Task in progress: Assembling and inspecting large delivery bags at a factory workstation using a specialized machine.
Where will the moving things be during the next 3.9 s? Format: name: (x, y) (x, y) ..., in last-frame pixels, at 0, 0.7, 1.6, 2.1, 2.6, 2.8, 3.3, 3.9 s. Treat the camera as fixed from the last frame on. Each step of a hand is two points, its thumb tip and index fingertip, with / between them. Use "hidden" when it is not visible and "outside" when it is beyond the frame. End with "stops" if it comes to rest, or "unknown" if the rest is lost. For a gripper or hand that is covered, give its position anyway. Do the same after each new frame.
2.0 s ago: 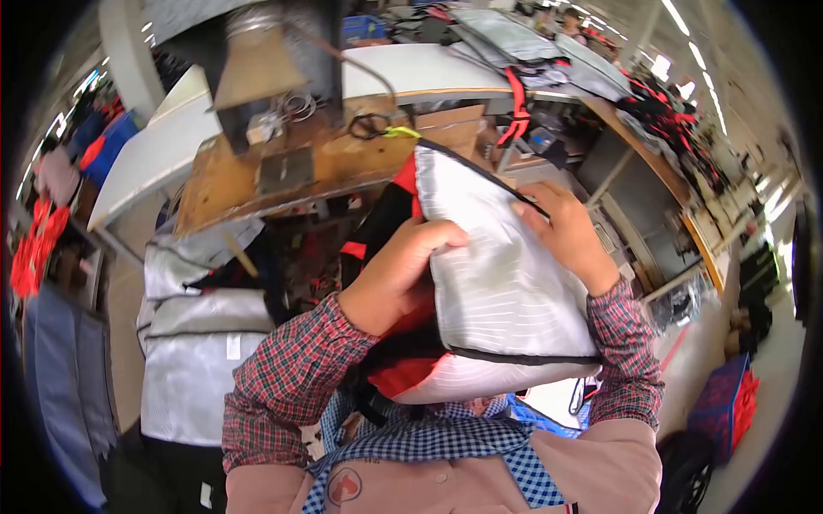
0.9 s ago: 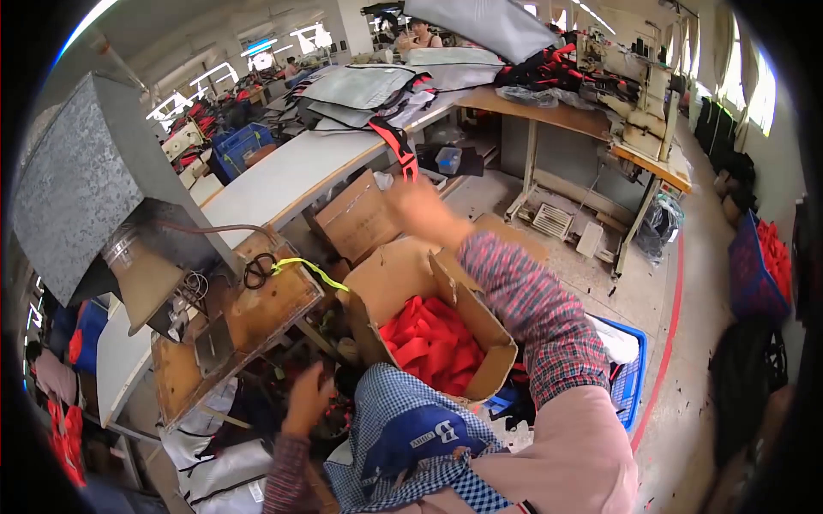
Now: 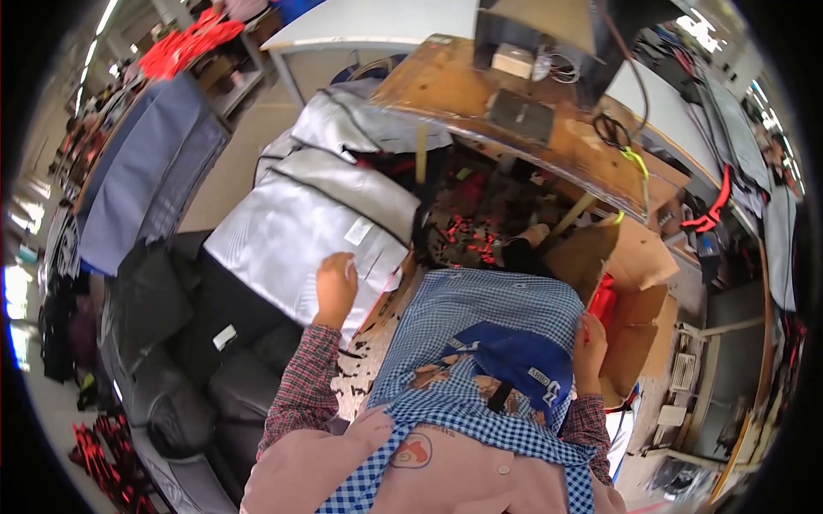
silver delivery bag with black trim: (309, 238) (316, 248) (338, 223) (408, 306) (477, 291) (480, 276) (482, 232) (480, 207)
left hand: (351, 267)/(349, 257) (270, 282)/(274, 300) (271, 214)/(281, 232) (390, 375)/(399, 374) (486, 174)/(451, 186) (487, 149)/(451, 160) (499, 107)/(457, 117) (497, 85)/(462, 97)
right hand: (584, 327)/(585, 319) (567, 318)/(568, 309) (476, 241)/(445, 246) (487, 317)/(473, 297) (524, 367)/(512, 345) (563, 253)/(558, 243) (541, 109)/(540, 112) (537, 90)/(535, 96)

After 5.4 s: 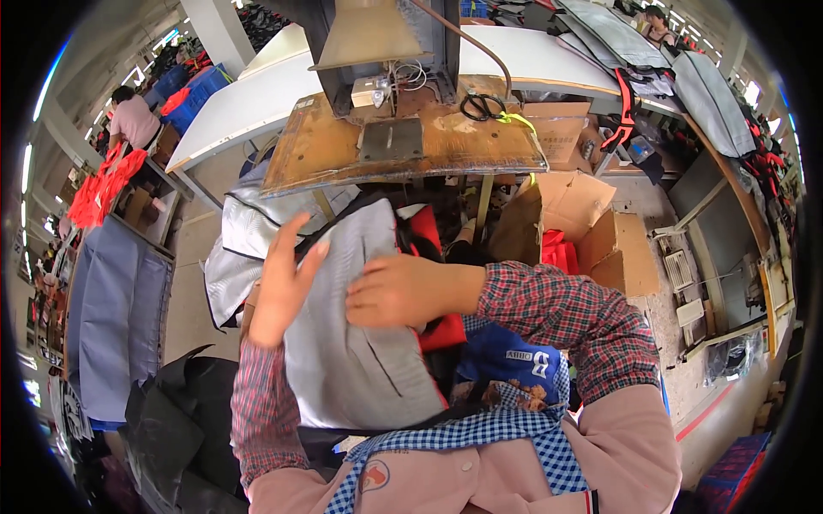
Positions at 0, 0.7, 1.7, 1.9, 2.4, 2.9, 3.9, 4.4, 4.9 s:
silver delivery bag with black trim: (366, 328) (245, 327) (360, 247) (362, 241) (363, 236) (365, 233) (363, 236) (358, 242) (447, 253)
left hand: (323, 245)/(315, 237) (101, 307)/(107, 287) (349, 141)/(336, 153) (349, 135)/(337, 148) (346, 125)/(334, 137) (346, 123)/(332, 137) (342, 122)/(328, 136) (334, 128)/(321, 143) (438, 139)/(384, 101)
right hand: (380, 312)/(360, 310) (277, 269)/(283, 255) (398, 116)/(399, 127) (396, 110)/(395, 121) (392, 103)/(389, 112) (395, 101)/(391, 109) (396, 99)/(390, 106) (451, 128)/(453, 140) (503, 182)/(505, 154)

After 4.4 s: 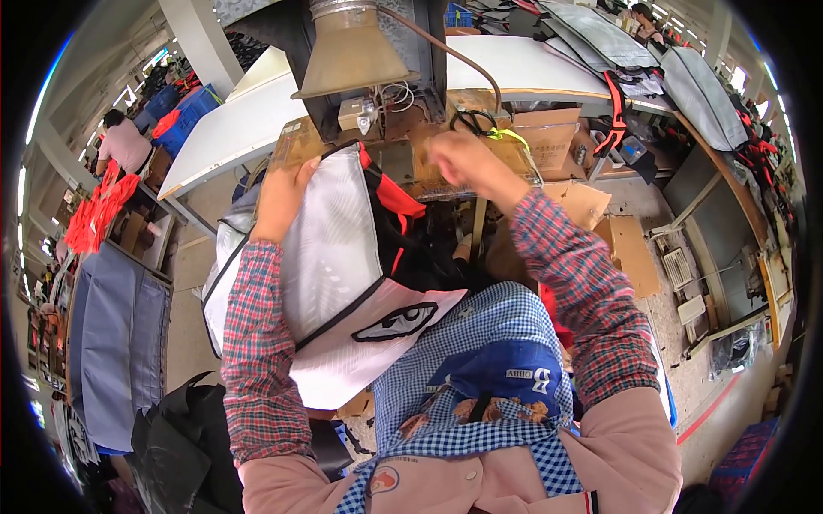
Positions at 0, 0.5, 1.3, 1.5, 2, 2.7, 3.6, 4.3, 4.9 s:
silver delivery bag with black trim: (347, 276) (431, 309) (559, 344) (534, 352) (496, 353) (463, 263) (455, 252) (453, 261) (551, 337)
left hand: (313, 162)/(302, 176) (400, 235)/(339, 180) (538, 446)/(541, 436) (544, 450)/(546, 441) (388, 276)/(379, 261) (350, 147)/(358, 161) (347, 125)/(355, 134) (330, 268)/(311, 213) (536, 329)/(574, 309)
right hand: (433, 153)/(436, 166) (488, 218)/(488, 188) (670, 287)/(666, 268) (531, 274)/(532, 251) (456, 262)/(469, 257) (425, 148)/(451, 150) (418, 130)/(449, 136) (422, 128)/(453, 135) (583, 276)/(583, 245)

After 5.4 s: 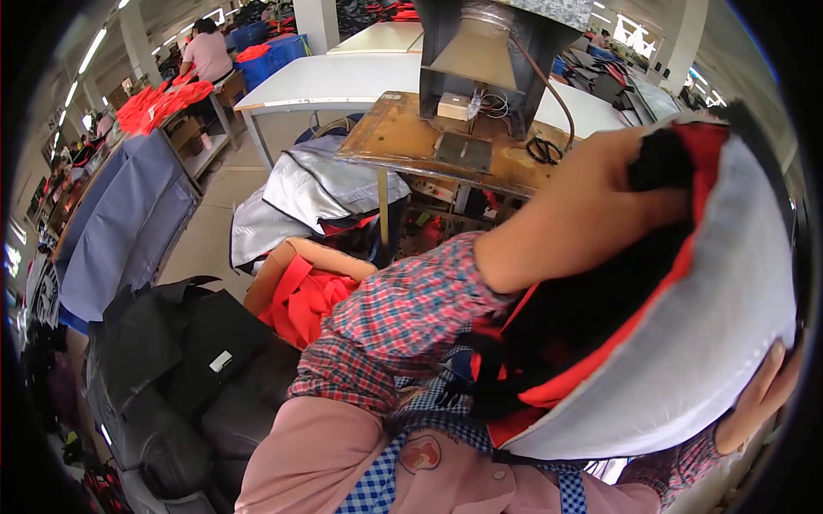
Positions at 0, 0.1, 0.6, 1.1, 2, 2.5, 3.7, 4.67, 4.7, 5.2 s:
silver delivery bag with black trim: (649, 308) (628, 294) (537, 279) (527, 268) (516, 259) (523, 263) (591, 292) (759, 125) (758, 129) (727, 142)
left hand: (677, 209)/(683, 176) (608, 229)/(613, 198) (449, 167)/(457, 167) (460, 135)/(461, 143) (454, 126)/(457, 130) (416, 119)/(419, 125) (554, 261)/(549, 259) (527, 279)/(531, 273) (489, 288)/(492, 282) (373, 305)/(370, 303)

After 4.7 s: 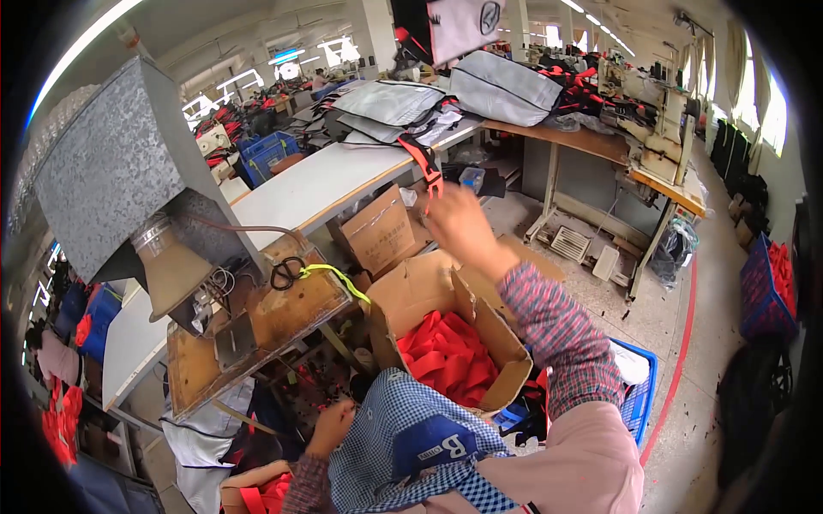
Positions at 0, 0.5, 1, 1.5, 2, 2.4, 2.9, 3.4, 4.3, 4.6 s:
silver delivery bag with black trim: (447, 28) (441, 75) stops
silver delivery bag with black trim: (206, 430) (206, 430) (206, 430) (200, 422) (188, 428) (169, 476) (269, 513) (304, 477) (286, 451) (274, 438)
left hand: (352, 413)/(352, 405) (310, 478)/(309, 479) (278, 486)/(278, 484) (215, 442)/(229, 459) (138, 429)/(140, 428) (127, 479)/(130, 474) outside (226, 423)/(226, 407) (218, 370)/(217, 377) (208, 359)/(207, 367)
right hand: (433, 219)/(431, 206) (408, 391)/(404, 383) (397, 390)/(396, 376) (397, 392)/(392, 379) (395, 392)/(389, 380) (326, 442)/(316, 427) (295, 476)/(291, 472) outside (246, 350)/(251, 345) (229, 334)/(235, 341)

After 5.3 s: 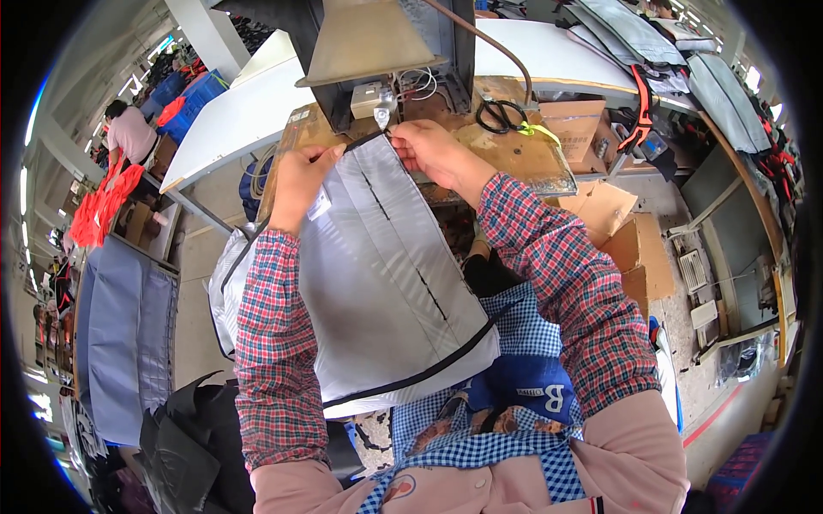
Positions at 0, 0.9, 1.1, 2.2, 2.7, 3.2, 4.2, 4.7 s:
silver delivery bag with black trim: (386, 276) (390, 276) (385, 281) (252, 440) (363, 346) (369, 303) (369, 283) (368, 278)
left hand: (340, 151)/(331, 160) (341, 148)/(333, 158) (335, 151)/(326, 164) (106, 455)/(96, 421) (344, 211)/(331, 212) (356, 158)/(338, 175) (353, 139)/(339, 154) (352, 136)/(336, 151)
right hand: (390, 130)/(387, 138) (398, 122)/(399, 132) (431, 117)/(429, 129) (258, 409)/(260, 382) (426, 232)/(408, 221) (393, 143)/(396, 156) (393, 125)/(393, 134) (395, 121)/(391, 131)

